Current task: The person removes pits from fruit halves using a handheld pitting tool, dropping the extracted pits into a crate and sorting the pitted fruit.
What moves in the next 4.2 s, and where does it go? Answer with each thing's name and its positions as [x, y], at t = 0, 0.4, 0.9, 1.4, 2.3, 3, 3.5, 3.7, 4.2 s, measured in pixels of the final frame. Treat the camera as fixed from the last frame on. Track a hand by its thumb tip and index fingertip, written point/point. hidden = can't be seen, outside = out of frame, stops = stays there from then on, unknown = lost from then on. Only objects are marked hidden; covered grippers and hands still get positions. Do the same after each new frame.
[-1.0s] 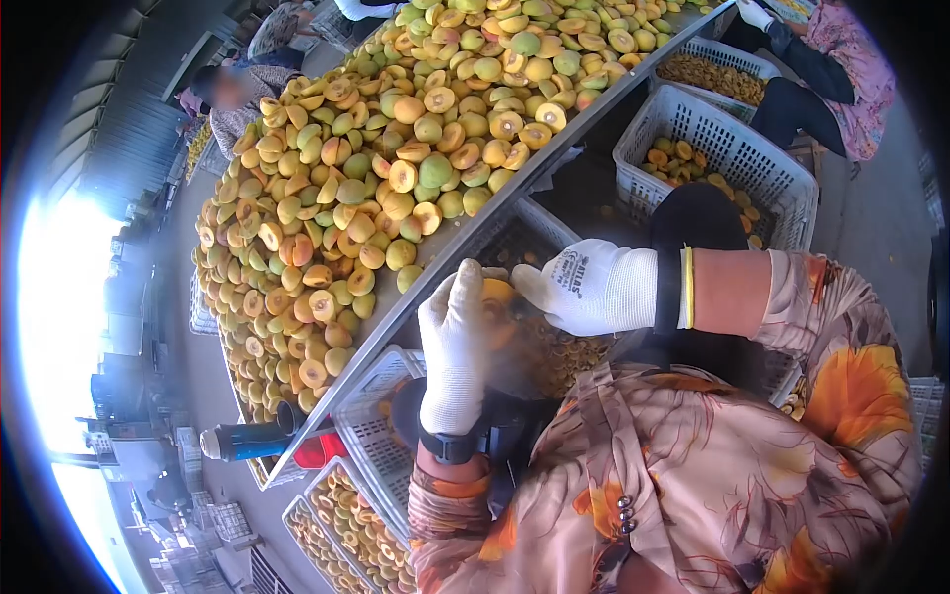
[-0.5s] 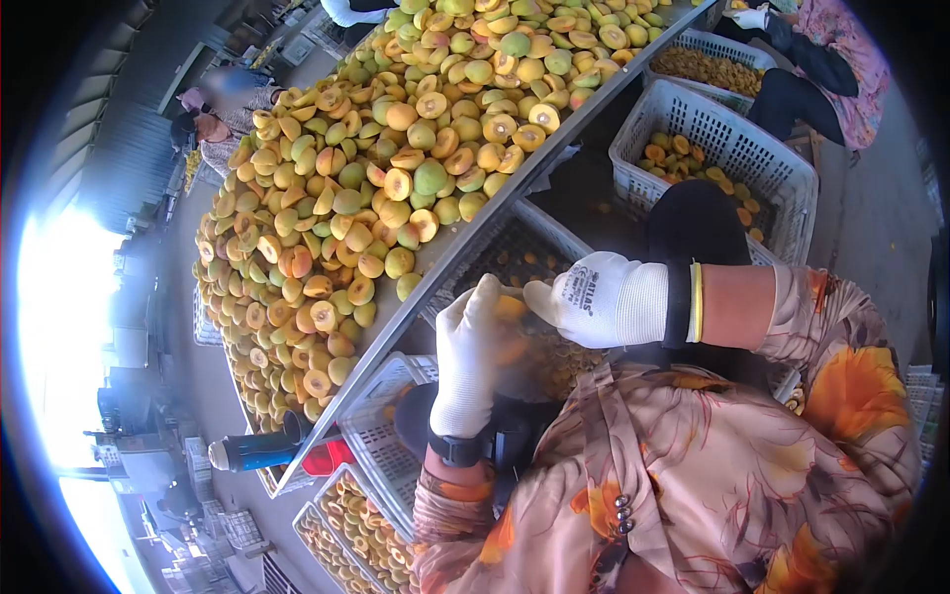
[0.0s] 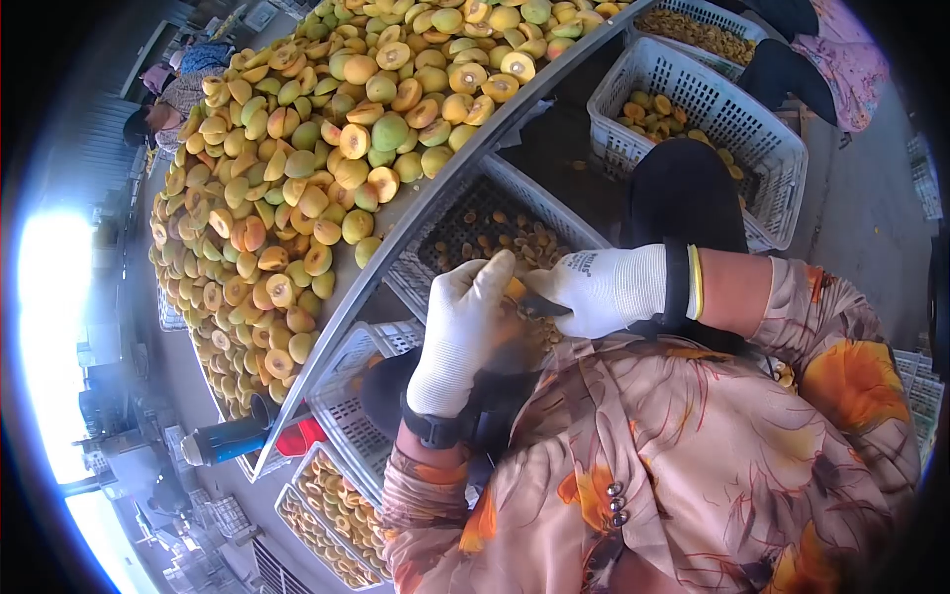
yellow peach half: [512, 304] [457, 267] [425, 300] [424, 323] [435, 303] [451, 295] hidden hidden hidden
metal pitting tool with dark handle: [540, 304] [509, 288] [476, 297] [471, 308] [485, 323] [490, 330] [504, 279] [504, 283] [503, 265]
left hand: [504, 255]/[516, 281] [446, 269]/[445, 236] [368, 298]/[421, 260] [365, 310]/[424, 285] [410, 301]/[414, 266] [378, 280]/[449, 245] [307, 382]/[285, 380] [332, 246]/[311, 239] [395, 187]/[370, 178]
right hand: [563, 320]/[546, 299] [508, 315]/[484, 275] [492, 308]/[486, 280] [494, 316]/[480, 287] [493, 359]/[509, 344] [507, 375]/[517, 366] [523, 317]/[531, 300] [520, 308]/[522, 290] [520, 284]/[521, 271]

